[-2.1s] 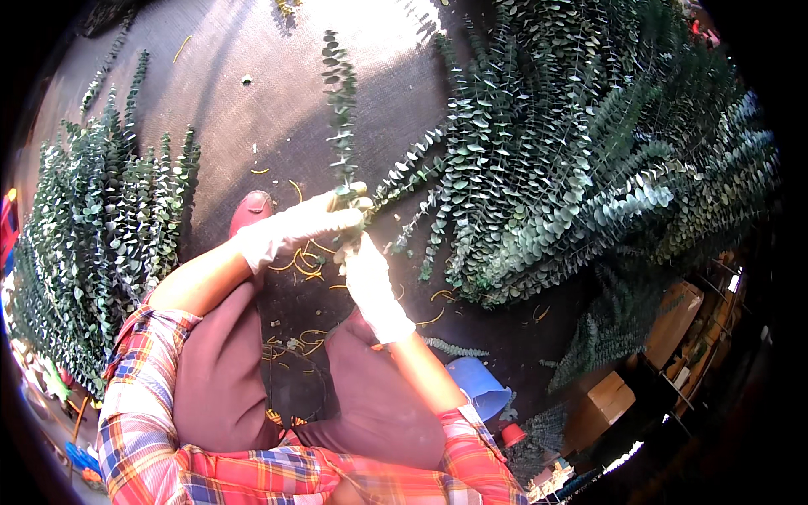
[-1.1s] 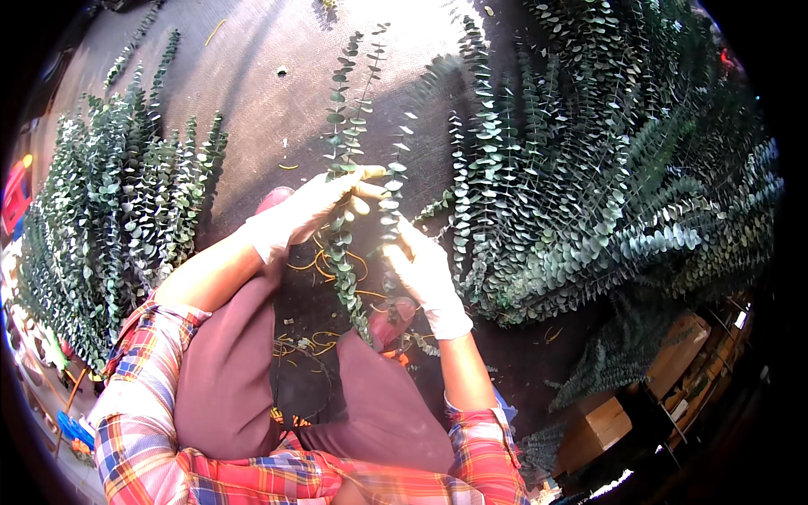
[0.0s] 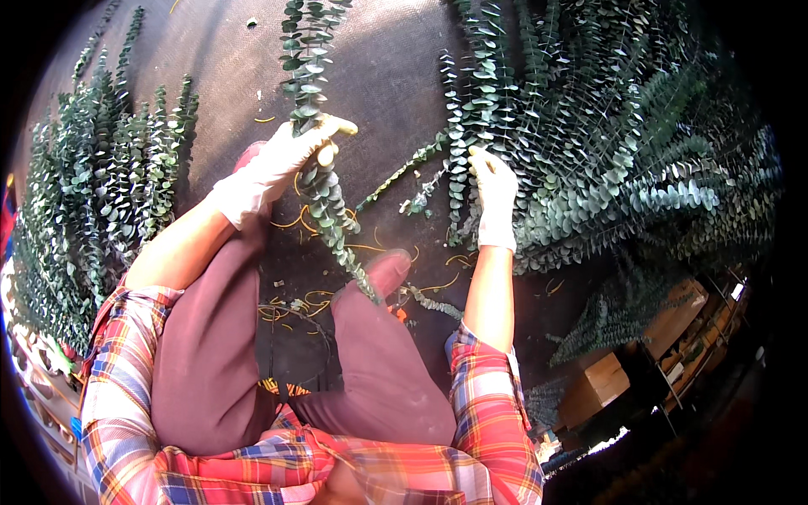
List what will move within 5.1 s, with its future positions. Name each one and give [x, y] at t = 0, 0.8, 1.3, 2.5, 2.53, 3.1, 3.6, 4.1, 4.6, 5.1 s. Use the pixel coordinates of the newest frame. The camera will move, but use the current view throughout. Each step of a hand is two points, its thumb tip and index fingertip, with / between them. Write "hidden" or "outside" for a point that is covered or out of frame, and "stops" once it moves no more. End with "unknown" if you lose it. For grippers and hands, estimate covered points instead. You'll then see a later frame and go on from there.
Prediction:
large eucalyptus bunch: [312, 145] [314, 149] [298, 142] [308, 126] [309, 124] [306, 122] [309, 126] [308, 127] [301, 126] [299, 114]
left hand: [338, 123]/[350, 133] [335, 123]/[359, 130] [316, 123]/[336, 130] [334, 124]/[344, 124] [332, 126]/[343, 124] [317, 109]/[349, 104] [337, 129]/[352, 120] [339, 133]/[353, 116] [321, 123]/[332, 115] [326, 105]/[338, 91]
right hand: [470, 157]/[473, 147] [370, 137]/[370, 122] [423, 88]/[459, 63] [501, 96]/[529, 82] [505, 95]/[527, 82] [353, 198]/[349, 168] [495, 105]/[501, 92] [435, 115]/[450, 98] [346, 122]/[372, 78] [376, 124]/[380, 89]

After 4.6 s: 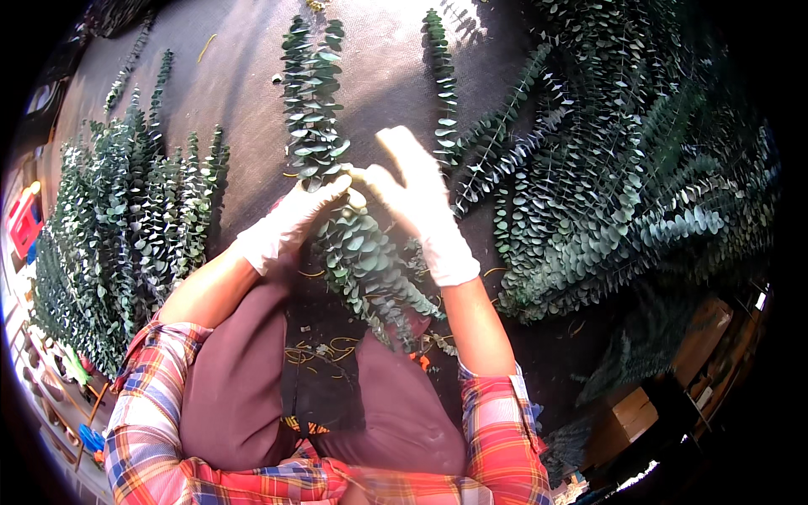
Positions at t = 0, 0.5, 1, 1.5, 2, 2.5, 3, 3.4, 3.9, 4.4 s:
large eucalyptus bunch: [328, 183] [326, 172] [335, 171] [333, 166] [337, 169] [352, 174] [339, 174] [337, 181] [314, 192] [359, 182]
left hand: [346, 181]/[357, 172] [350, 165]/[362, 150] [361, 175]/[373, 158] [351, 171]/[360, 144] [363, 177]/[371, 158] [361, 185]/[365, 165] [370, 185]/[380, 168] [359, 190]/[374, 175] [340, 219]/[357, 199] [384, 196]/[397, 175]
right hand: [369, 180]/[393, 137] [398, 181]/[400, 147] [462, 118]/[491, 94] [389, 208]/[385, 166] [492, 165]/[530, 154] [396, 181]/[405, 140] [518, 214]/[524, 203] [441, 162]/[459, 148] [510, 176]/[530, 167] [463, 159]/[462, 144]

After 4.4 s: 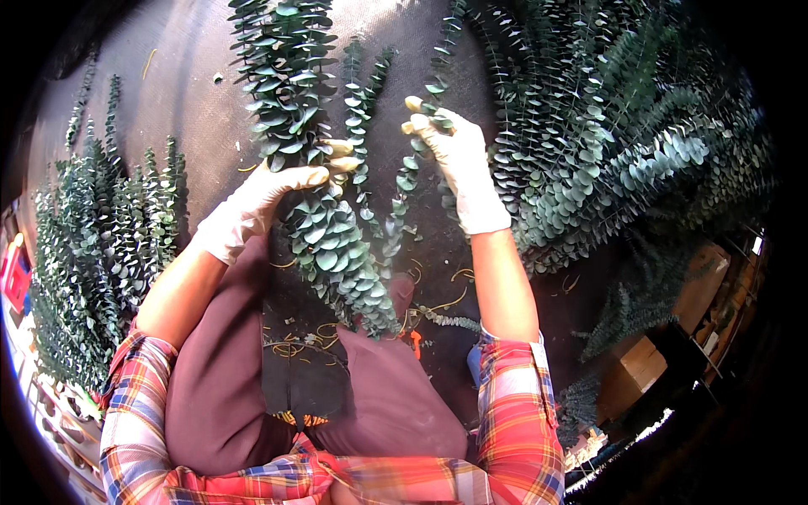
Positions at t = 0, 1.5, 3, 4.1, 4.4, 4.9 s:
large eucalyptus bunch: [303, 164] [287, 161] [277, 169] [279, 171] [287, 156] [283, 164]
left hand: [327, 174]/[344, 151] [306, 175]/[323, 144] [282, 177]/[302, 163] [306, 190]/[333, 150] [294, 185]/[309, 159] [297, 185]/[317, 157]
right hand: [413, 123]/[413, 109] [346, 201]/[355, 167] [537, 157]/[563, 144] [454, 150]/[449, 134] [338, 167]/[342, 126] [407, 153]/[451, 116]

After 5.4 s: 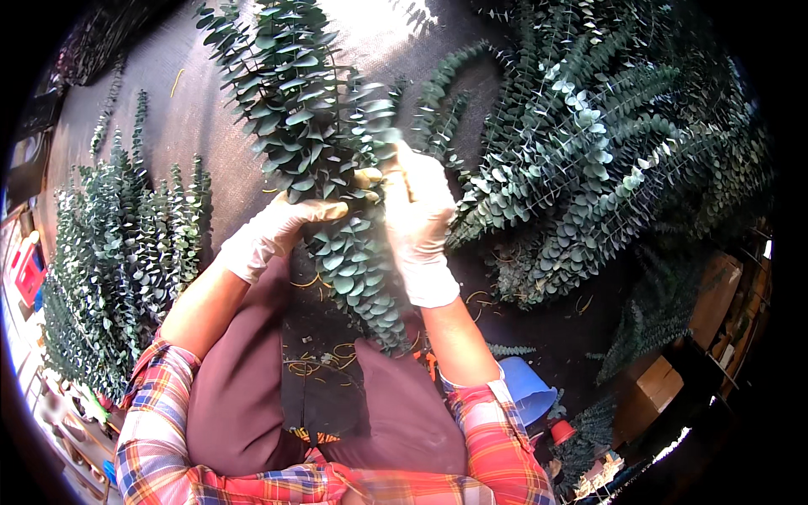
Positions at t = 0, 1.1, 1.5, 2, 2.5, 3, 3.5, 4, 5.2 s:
large eucalyptus bunch: [318, 177] [297, 172] [301, 184] [292, 184] [306, 188] [295, 180] [300, 183] [287, 201] [258, 206]
left hand: [329, 209]/[337, 189] [307, 199]/[319, 192] [311, 205]/[324, 183] [313, 216]/[332, 178] [317, 214]/[339, 180] [317, 219]/[338, 175] [309, 228]/[322, 187] [301, 233]/[326, 188] [258, 231]/[295, 205]
right hand: [391, 168]/[395, 143] [351, 211]/[343, 169] [432, 175]/[473, 137] [529, 161]/[539, 151] [566, 180]/[564, 171] [397, 232]/[388, 222] [365, 252]/[357, 233] [432, 171]/[438, 150] [411, 168]/[420, 150]

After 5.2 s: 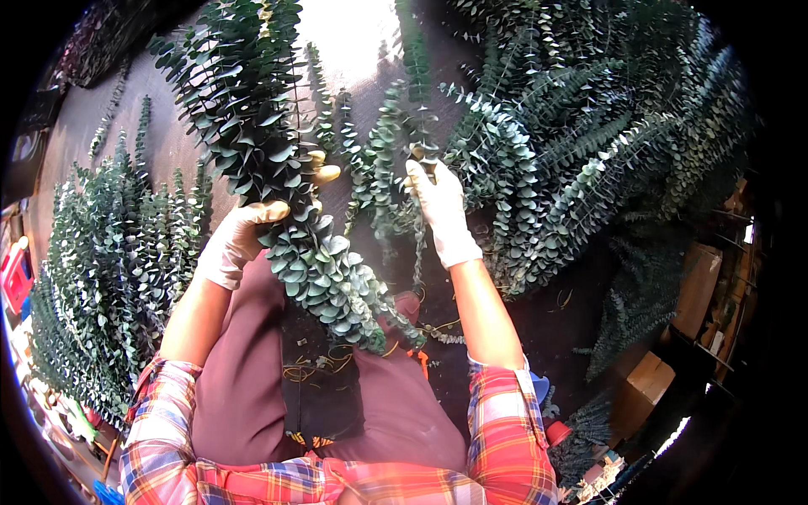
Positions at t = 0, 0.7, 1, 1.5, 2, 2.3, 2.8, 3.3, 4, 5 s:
large eucalyptus bunch: [278, 189] [268, 249] outside hidden outside [573, 501] [482, 441] [443, 416] hidden hidden
left hand: [279, 209]/[309, 194] [276, 458]/[292, 377] outside unknown
right hand: [409, 168]/[415, 155] [423, 354]/[419, 347] [435, 444]/[463, 400] outside/[623, 458] outside/[618, 495] [559, 499]/[565, 496] [464, 438]/[462, 443] [434, 412]/[448, 425] [471, 235]/[471, 226] [409, 167]/[422, 160]

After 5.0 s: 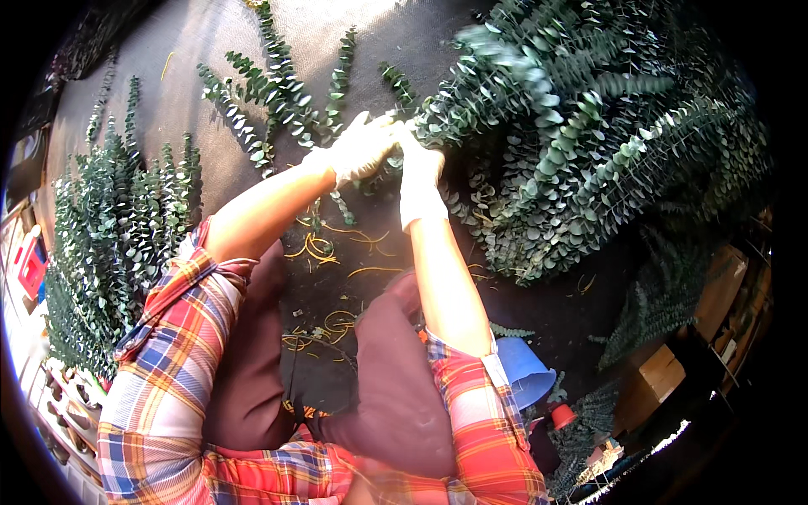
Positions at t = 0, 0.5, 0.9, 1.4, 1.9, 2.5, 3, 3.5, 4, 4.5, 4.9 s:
handful of short eucalyptus stems: [309, 126] [252, 156] [217, 161] [184, 166] stops
fanned clump of eucalyptus stems: [486, 88] [423, 138] [373, 141] [424, 110] [438, 119] stops
small eucalyptus bunch: hidden hidden hidden hidden [349, 140] [284, 172] [266, 147] [282, 164] [290, 143] [267, 167] [267, 174]
left hand: [383, 149]/[405, 131] [276, 211]/[288, 210] [307, 186]/[307, 167] [324, 197]/[322, 186] [353, 146]/[359, 150] [285, 138]/[297, 128] [258, 116]/[282, 107] [299, 134]/[318, 128] [296, 127]/[317, 111] [262, 125]/[284, 123] [265, 129]/[289, 130]
right hand: [405, 129]/[422, 121] [405, 211]/[404, 193] [412, 194]/[436, 169] [393, 177]/[411, 146] [373, 180]/[383, 154] [366, 181]/[369, 155] [333, 217]/[328, 191] [430, 134]/[441, 115] [357, 187]/[350, 174] [382, 164]/[413, 131] [378, 161]/[400, 128]

